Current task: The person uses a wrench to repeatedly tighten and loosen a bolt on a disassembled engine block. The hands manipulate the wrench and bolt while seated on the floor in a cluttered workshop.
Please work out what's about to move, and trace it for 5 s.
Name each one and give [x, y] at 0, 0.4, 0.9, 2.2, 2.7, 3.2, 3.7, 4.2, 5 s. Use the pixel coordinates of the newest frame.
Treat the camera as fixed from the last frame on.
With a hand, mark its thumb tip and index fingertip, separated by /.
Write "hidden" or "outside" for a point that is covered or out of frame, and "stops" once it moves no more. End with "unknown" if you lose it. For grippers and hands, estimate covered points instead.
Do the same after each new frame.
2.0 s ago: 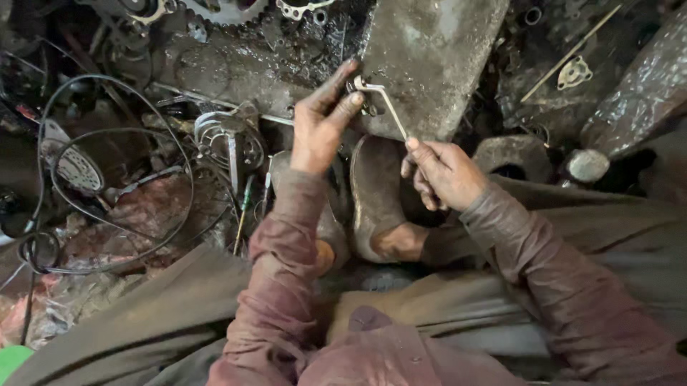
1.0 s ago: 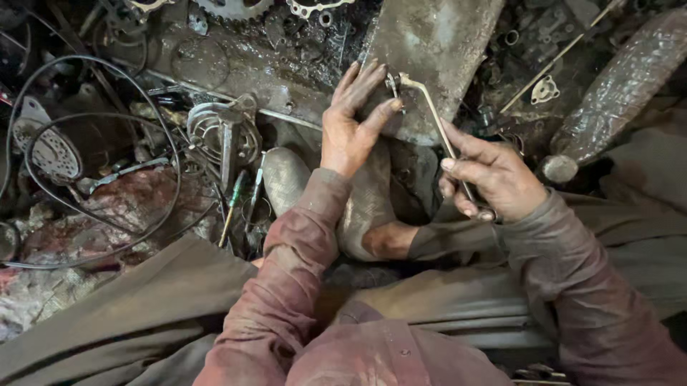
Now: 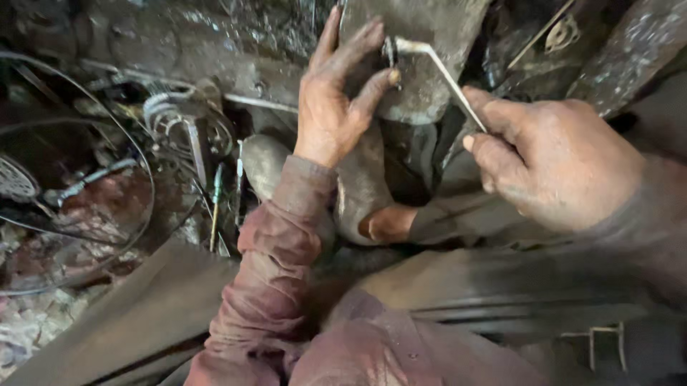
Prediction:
silver offset ring wrench: [468, 107] [448, 131] [467, 132] [439, 121] [431, 132] [443, 135] [446, 128] [434, 108] [413, 102]
small dark metal bracket with bolt: [390, 54] [397, 58] [402, 55] [393, 50] [393, 56] [393, 60] [397, 49] [401, 37] [369, 34]
left hand: [390, 81]/[378, 36] [399, 78]/[387, 45] [395, 77]/[383, 53] [397, 74]/[376, 59] [392, 79]/[375, 66] [390, 71]/[371, 79] unknown
right hand: [481, 150]/[478, 109] [448, 158]/[453, 112] [469, 175]/[467, 133] [431, 179]/[449, 112] [421, 188]/[439, 129] [432, 187]/[440, 129] [452, 195]/[457, 142] [439, 184]/[446, 179] [398, 157]/[421, 93]

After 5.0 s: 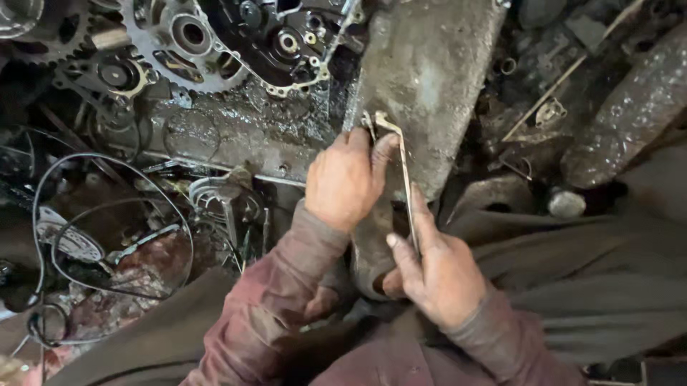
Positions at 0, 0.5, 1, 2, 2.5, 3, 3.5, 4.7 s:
silver offset ring wrench: [408, 188] [425, 196] [431, 203] [455, 277] [406, 339] [403, 349] [389, 348] [368, 267]
small dark metal bracket with bolt: [369, 124] [375, 128] [385, 140] [403, 232] [345, 291] [339, 302] [337, 311] [336, 210]
left hand: [391, 140]/[364, 148] [382, 146]/[369, 111] [387, 152]/[376, 123] [399, 258]/[391, 201] [352, 320]/[332, 261] [329, 333]/[343, 270] [335, 339]/[330, 274] [328, 226]/[328, 203]
right hand: [396, 238]/[415, 180] [427, 246]/[433, 184] [427, 255]/[430, 196] [463, 312]/[450, 285] [426, 355]/outside [417, 367]/outside [399, 364]/outside [382, 291]/[379, 325]

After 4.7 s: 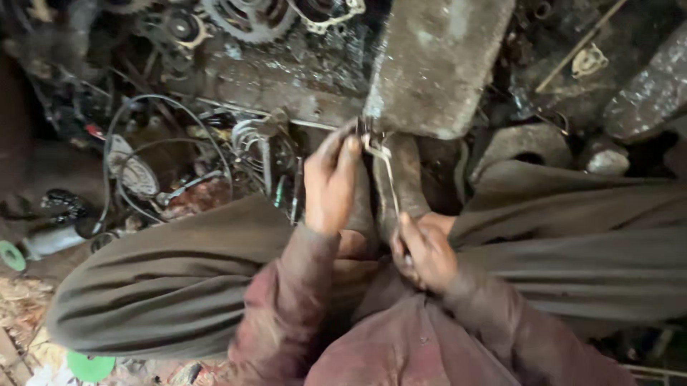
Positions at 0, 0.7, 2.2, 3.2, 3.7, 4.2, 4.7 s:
silver offset ring wrench: [394, 197] [390, 175] [458, 112] [481, 127] [462, 127] [481, 116] [492, 109]
small dark metal bracket with bolt: [364, 132] [369, 102] [434, 38] [445, 67] [441, 66] [447, 68] [461, 58]
left hand: [356, 142]/[357, 125] [360, 116]/[361, 100] [428, 56]/[427, 26] [450, 78]/[443, 59] [446, 75]/[439, 53] [448, 77]/[439, 61] [465, 77]/[454, 63]
right hand: [406, 219]/[402, 254] [400, 195]/[396, 225] [463, 130]/[446, 149] [474, 156]/[485, 116] [449, 163]/[475, 116] [470, 162]/[487, 107] [481, 166]/[502, 115]

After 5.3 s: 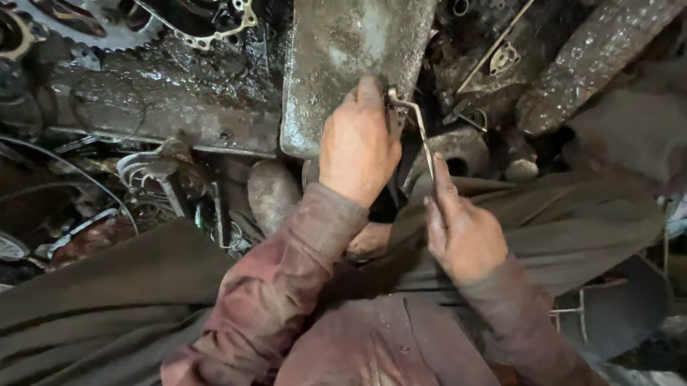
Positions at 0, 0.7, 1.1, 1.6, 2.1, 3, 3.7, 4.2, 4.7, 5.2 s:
silver offset ring wrench: [428, 157] [434, 172] [416, 186] [415, 196] [418, 217] [403, 195] [400, 186] [399, 190] [394, 180] [397, 183]
small dark metal bracket with bolt: [386, 99] [390, 114] [370, 129] [376, 124] [382, 139] [375, 121] [363, 117] [373, 117] [372, 110] [367, 108]
left hand: [388, 111]/[373, 87] [391, 125]/[381, 107] [379, 125]/[366, 102] [379, 142]/[381, 120] [380, 158]/[378, 120] [380, 134]/[368, 109] [369, 133]/[359, 108] [378, 133]/[361, 114] [380, 130]/[366, 108] [371, 128]/[360, 99]
right hand: [424, 203]/[436, 150] [426, 218]/[434, 167] [413, 221]/[416, 174] [410, 242]/[416, 192] [414, 253]/[429, 213] [388, 236]/[404, 177] [390, 244]/[401, 175] [387, 240]/[402, 183] [372, 235]/[396, 184] [367, 236]/[397, 189]

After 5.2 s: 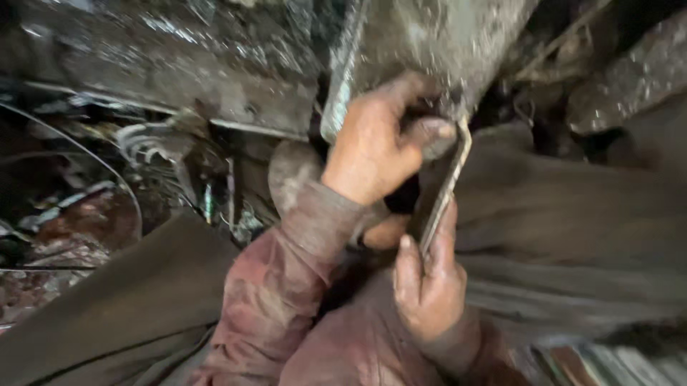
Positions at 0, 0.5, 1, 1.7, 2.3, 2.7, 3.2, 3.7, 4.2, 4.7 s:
silver offset ring wrench: [449, 188] [445, 189] [455, 187] [453, 177] [457, 174] [463, 170] [462, 164] [477, 174] [511, 147] [498, 157]
small dark metal bracket with bolt: [452, 103] [447, 107] [436, 102] [432, 93] [433, 98] [440, 89] [436, 84] [411, 86] stops
left hand: [444, 125]/[435, 86] [442, 131]/[434, 89] [440, 119]/[423, 90] [434, 107]/[418, 81] [444, 110]/[421, 78] [448, 107]/[425, 70] [443, 98]/[424, 65] [471, 166]/[541, 113] [526, 116]/[531, 80] [505, 138]/[511, 114]
right hand: [407, 243]/[447, 194] [398, 241]/[443, 198] [426, 236]/[466, 182] [432, 229]/[444, 186] [432, 227]/[448, 184] [436, 227]/[451, 183] [428, 217]/[444, 170] [461, 197]/[469, 199] [514, 197]/[525, 174] [485, 198]/[506, 185]

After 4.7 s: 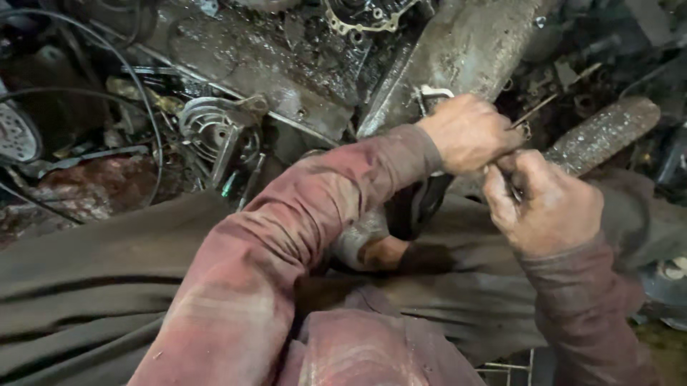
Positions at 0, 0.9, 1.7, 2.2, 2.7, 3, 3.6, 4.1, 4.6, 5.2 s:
silver offset ring wrench: [496, 163] [495, 137] [443, 170] [459, 199] [449, 199] [444, 214] [428, 253] [408, 261] [410, 272] [411, 289]
small dark metal bracket with bolt: [434, 100] [434, 100] hidden hidden [301, 74] [326, 142] [366, 185] [380, 210] [367, 255] [364, 261]
left hand: [497, 162]/[504, 146] [499, 135]/[493, 121] [373, 100]/[366, 85] [322, 73]/[335, 44] [334, 92]/[317, 66] [322, 141]/[334, 139] [363, 191]/[372, 180] [371, 227]/[383, 209] [378, 278]/[379, 242] [351, 291]/[349, 239]
right hand: [491, 172]/[505, 167] [484, 165]/[513, 131] [443, 199]/[442, 197] [439, 230]/[432, 219] [454, 226]/[436, 213] [450, 243]/[432, 236] [436, 274]/[422, 279] [414, 273]/[402, 289] [422, 292]/[423, 304] [427, 303]/[435, 301]

